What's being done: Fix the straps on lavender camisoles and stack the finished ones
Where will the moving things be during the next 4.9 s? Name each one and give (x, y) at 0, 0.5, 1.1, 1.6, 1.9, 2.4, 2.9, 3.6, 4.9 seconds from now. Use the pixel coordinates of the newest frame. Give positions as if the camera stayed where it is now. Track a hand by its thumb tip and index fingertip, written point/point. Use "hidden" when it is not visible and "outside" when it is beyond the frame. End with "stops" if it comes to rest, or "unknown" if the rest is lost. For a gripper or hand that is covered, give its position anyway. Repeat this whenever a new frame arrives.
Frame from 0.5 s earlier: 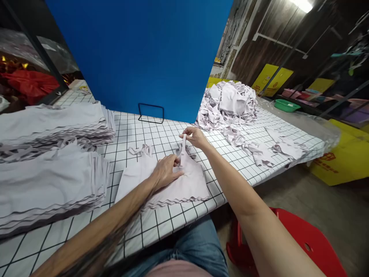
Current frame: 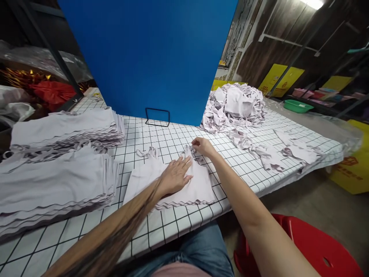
small stack of lavender camisoles: (170, 182) (172, 185) (165, 188) (168, 186) (168, 187) (167, 189) (162, 189) (164, 187) (167, 188)
left hand: (192, 176)/(194, 163) (169, 172)/(171, 160) (166, 176)/(167, 165) (165, 178)/(168, 164) (163, 176)/(165, 157) (165, 179)/(164, 156) (160, 173)/(161, 169) (152, 165)/(154, 167) (157, 175)/(150, 179)
right hand: (192, 146)/(191, 145) (165, 140)/(167, 143) (149, 131)/(149, 137) (161, 209)/(153, 203) (159, 175)/(167, 176) (162, 196)/(171, 197) (163, 164)/(168, 169) (152, 164)/(149, 163) (157, 171)/(157, 172)

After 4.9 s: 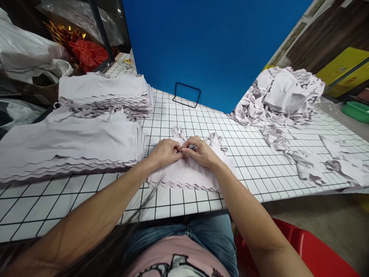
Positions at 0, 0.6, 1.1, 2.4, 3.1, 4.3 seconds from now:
small stack of lavender camisoles: (190, 169) (191, 170) (193, 170) (209, 172) (13, 68) hidden
right hand: (183, 150)/(183, 151) (186, 148)/(190, 155) (195, 141)/(192, 136) (251, 163)/(249, 162) (107, 80)/(113, 78) (200, 135)/(204, 126)

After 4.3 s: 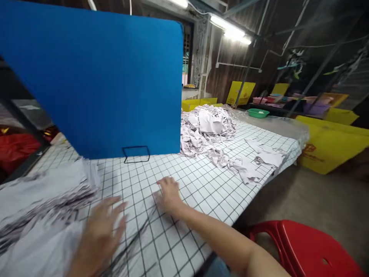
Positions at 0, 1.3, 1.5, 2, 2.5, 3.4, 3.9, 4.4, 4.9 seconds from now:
bunch of crumpled lavender camisoles: hidden (181, 206) (169, 215) (179, 186) (199, 175) (201, 179) stops
lavender camisole with scalloped hem: hidden hidden hidden (153, 197) (147, 200) (153, 236) (161, 234) (158, 218) (155, 212)
right hand: (153, 196)/(156, 184) (185, 239)/(180, 221) (160, 264)/(152, 233) (173, 202)/(171, 185) (186, 178)/(186, 173) (189, 251)/(186, 251) (179, 204)/(183, 207) (160, 190)/(161, 193) (168, 199)/(168, 201)

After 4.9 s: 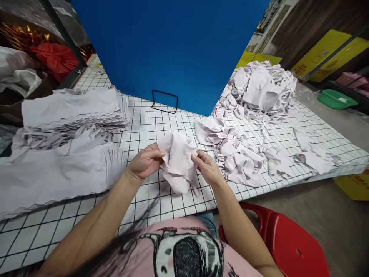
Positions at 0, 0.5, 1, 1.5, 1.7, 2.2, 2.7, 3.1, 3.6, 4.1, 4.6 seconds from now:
lavender camisole with scalloped hem: (179, 162) (182, 165) (185, 165) (170, 128) (183, 133) (191, 161) (176, 154) (161, 133) (137, 155) (197, 108) (180, 100)
left hand: (168, 153)/(176, 145) (164, 148)/(162, 146) (187, 150)/(181, 154) (122, 70)/(116, 86) (124, 76)/(118, 93) (190, 141)/(185, 134) (179, 135)/(176, 133) (151, 93)/(151, 105) (129, 104)/(128, 108) (170, 77)/(166, 82) (124, 42)/(125, 48)
right hand: (193, 156)/(191, 157) (197, 151)/(197, 158) (188, 155)/(186, 152) (227, 162)/(224, 162) (253, 163)/(245, 160) (178, 126)/(181, 123) (178, 137)/(182, 139) (182, 158)/(181, 157) (176, 158)/(183, 162) (236, 114)/(236, 115) (231, 100)/(228, 90)

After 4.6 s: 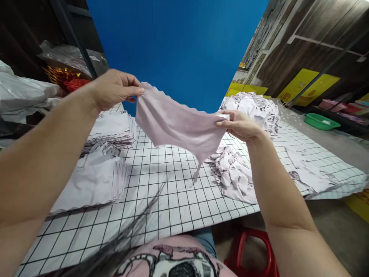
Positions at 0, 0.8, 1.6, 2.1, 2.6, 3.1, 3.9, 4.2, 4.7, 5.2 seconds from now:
lavender camisole with scalloped hem: (180, 125) (171, 108) (168, 190) (170, 191) (168, 189) (172, 189) (174, 186) (174, 187) (173, 187) (172, 184)
left hand: (144, 90)/(144, 92) (135, 85)/(133, 84) unknown
right hand: (216, 125)/(215, 118) (202, 98)/(214, 94) (204, 207)/(196, 199) (187, 155)/(190, 154) (188, 134)/(188, 136) (200, 171)/(199, 173) (196, 191)/(200, 198) (199, 179)/(198, 187) (189, 174)/(189, 179) (195, 196)/(193, 200)

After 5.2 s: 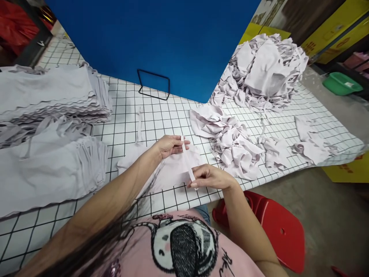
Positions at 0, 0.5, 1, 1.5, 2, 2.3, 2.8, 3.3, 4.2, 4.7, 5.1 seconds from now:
left hand: (186, 143)/(186, 140) (188, 144)/(187, 145) (185, 142)/(186, 139) (185, 141)/(185, 144) (177, 154)/(175, 152) (177, 156)/(175, 157) (177, 155)/(174, 159) (176, 156)/(174, 160) (177, 155)/(176, 158) (178, 155)/(176, 154) (188, 167)/(191, 155)
right hand: (191, 185)/(188, 187) (188, 138)/(185, 141) (188, 134)/(185, 137) (194, 132)/(192, 132) (181, 144)/(182, 147) (180, 147)/(181, 149) (176, 152)/(178, 154) (176, 151)/(178, 154) (178, 153)/(181, 156) (183, 124)/(183, 125) (184, 121)/(186, 122)

